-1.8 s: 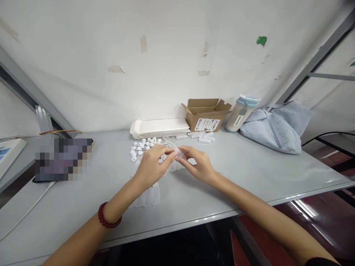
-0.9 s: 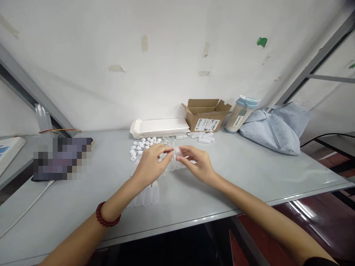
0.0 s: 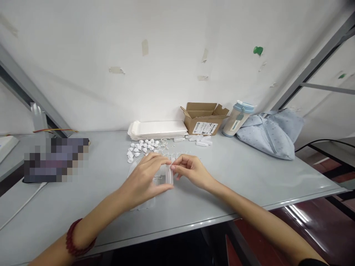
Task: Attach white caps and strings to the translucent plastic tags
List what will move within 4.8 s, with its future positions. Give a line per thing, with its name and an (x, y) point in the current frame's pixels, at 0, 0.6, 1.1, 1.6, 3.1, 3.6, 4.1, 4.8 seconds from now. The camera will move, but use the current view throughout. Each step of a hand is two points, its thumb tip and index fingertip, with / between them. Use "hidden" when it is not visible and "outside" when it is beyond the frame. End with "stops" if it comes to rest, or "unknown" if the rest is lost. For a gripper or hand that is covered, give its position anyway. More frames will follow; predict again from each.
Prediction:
translucent plastic tag: (169, 175) (159, 194) stops
white cap with string: (170, 163) hidden hidden (158, 182) stops
left hand: (171, 181)/(173, 164) (161, 203)/(161, 187) (158, 203)/(159, 187) (155, 207)/(153, 186) (135, 209)/(114, 207) (137, 206)/(114, 205) (136, 198)/(113, 199) (166, 144)/(169, 144)
right hand: (170, 167)/(173, 168) (164, 194)/(165, 193) (162, 198)/(164, 195) (162, 209)/(166, 199) (154, 216)/(164, 196) (154, 214)/(164, 196) (156, 222)/(170, 197) (202, 142)/(198, 143)

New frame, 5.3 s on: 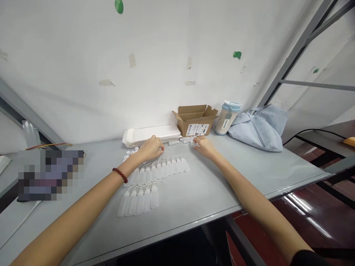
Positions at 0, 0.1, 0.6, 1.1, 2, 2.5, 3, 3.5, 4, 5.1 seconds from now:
translucent plastic tag: (194, 144) (194, 144) (185, 140) (169, 155) (168, 159) (167, 162) (167, 163) (169, 158) (170, 169) (162, 196)
white cap with string: (163, 148) (164, 145) (150, 147) (155, 154) (161, 155) (161, 156) (166, 159) (170, 153) (169, 160) (161, 185)
left hand: (162, 150)/(163, 153) (163, 146)/(164, 149) (151, 148)/(151, 150) (160, 155)/(159, 154) (161, 152)/(164, 158) (163, 155)/(164, 157) (167, 160)/(165, 148) (167, 163)/(170, 152) (169, 175)/(174, 161) (159, 186)/(158, 176)
right hand: (196, 146)/(193, 143) (195, 145)/(192, 141) (189, 141)/(185, 137) (174, 158)/(179, 154) (170, 167)/(177, 166) (168, 173)/(177, 169) (167, 169)/(172, 163) (170, 159)/(172, 154) (169, 161)/(168, 162) (167, 193)/(169, 196)

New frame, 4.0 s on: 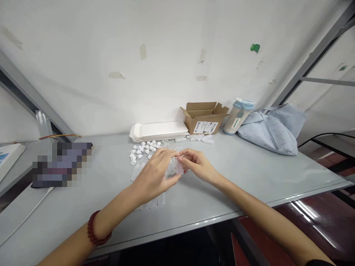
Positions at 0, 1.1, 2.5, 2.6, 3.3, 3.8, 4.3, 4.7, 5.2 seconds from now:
translucent plastic tag: (179, 166) (169, 193) stops
white cap with string: (177, 156) (168, 181) stops
left hand: (178, 172)/(184, 158) (167, 182)/(165, 172) (167, 154)/(167, 156) (168, 155)/(166, 155) (165, 156)/(167, 156) (164, 158)/(166, 164) (163, 158)/(165, 166) (162, 157)/(164, 163) (159, 158)/(167, 163)
right hand: (178, 157)/(177, 159) (174, 190)/(176, 193) (174, 172)/(167, 173) (174, 172)/(167, 173) (170, 175)/(167, 174) stops

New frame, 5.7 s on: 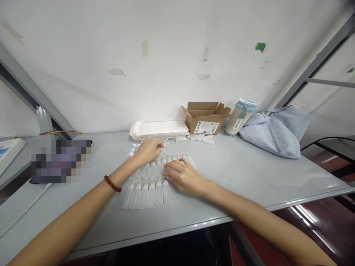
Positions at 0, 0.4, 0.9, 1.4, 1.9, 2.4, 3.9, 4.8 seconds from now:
translucent plastic tag: hidden hidden hidden (186, 139) (189, 136) (175, 154) (173, 151) (175, 155)
white cap with string: (163, 146) (165, 146) (153, 139) (159, 145) (158, 144) (164, 149) (167, 147) (175, 148)
left hand: (158, 148)/(163, 149) (164, 147)/(167, 150) (151, 141)/(154, 141) (158, 146)/(159, 148) (159, 146)/(159, 144) (165, 150)/(164, 149) (171, 151)/(169, 147) (176, 161)/(177, 148)
right hand: (167, 177)/(165, 174) (180, 156)/(175, 151) (186, 141)/(177, 139) (190, 143)/(183, 143) (185, 137)/(184, 135) (169, 157)/(173, 153) (173, 155)/(170, 146) (174, 148)/(173, 149)

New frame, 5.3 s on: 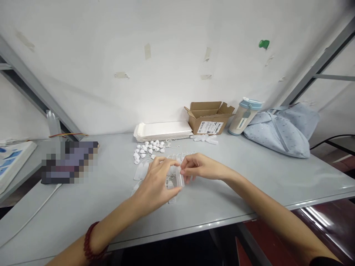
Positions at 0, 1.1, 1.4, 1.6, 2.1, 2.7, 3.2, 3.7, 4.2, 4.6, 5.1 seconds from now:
translucent plastic tag: (180, 179) (177, 190) stops
translucent plastic tag: hidden hidden hidden hidden (198, 137) (199, 137) (187, 143) (179, 151) (181, 150) (182, 152) (180, 154)
white cap with string: (179, 168) (176, 180) stops
white cap with string: hidden hidden hidden hidden (169, 145) (167, 134) (164, 142) (173, 148) (178, 144) (177, 143) (175, 147)
left hand: (177, 185)/(181, 167) (174, 200)/(179, 183) (169, 171)/(169, 164) (165, 151)/(166, 150) (168, 146)/(169, 148) (169, 134)/(167, 135) (165, 147)/(166, 147) (173, 152)/(176, 150) (177, 158)/(185, 148) (177, 157)/(184, 149) (177, 152)/(179, 151)
right hand: (179, 173)/(182, 173) (182, 196)/(185, 193) (185, 191)/(190, 189) (186, 170)/(189, 171) (204, 140)/(198, 136) (202, 140)/(197, 139) (188, 146)/(185, 141) (180, 156)/(177, 150) (181, 154)/(180, 145) (181, 153)/(182, 148) (178, 160)/(183, 153)

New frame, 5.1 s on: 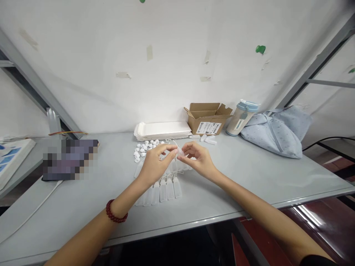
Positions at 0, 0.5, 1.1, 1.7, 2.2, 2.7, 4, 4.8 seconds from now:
translucent plastic tag: (180, 153) (178, 154) (181, 152) (184, 176) (185, 186) stops
white cap with string: (176, 146) (175, 146) (181, 147) (183, 166) hidden hidden (180, 178) (180, 178)
left hand: (177, 151)/(179, 150) (179, 151)/(181, 154) (181, 162)/(184, 149) (185, 180)/(184, 174) (186, 196)/(182, 187) (186, 197)/(181, 188) (162, 147)/(163, 151) (163, 147)/(171, 146)
right hand: (179, 158)/(183, 152) (177, 160)/(181, 150) (180, 155)/(181, 150) (186, 174)/(185, 172) (191, 189)/(197, 189) (187, 189)/(196, 190) (188, 149)/(191, 155) (199, 142)/(192, 135)

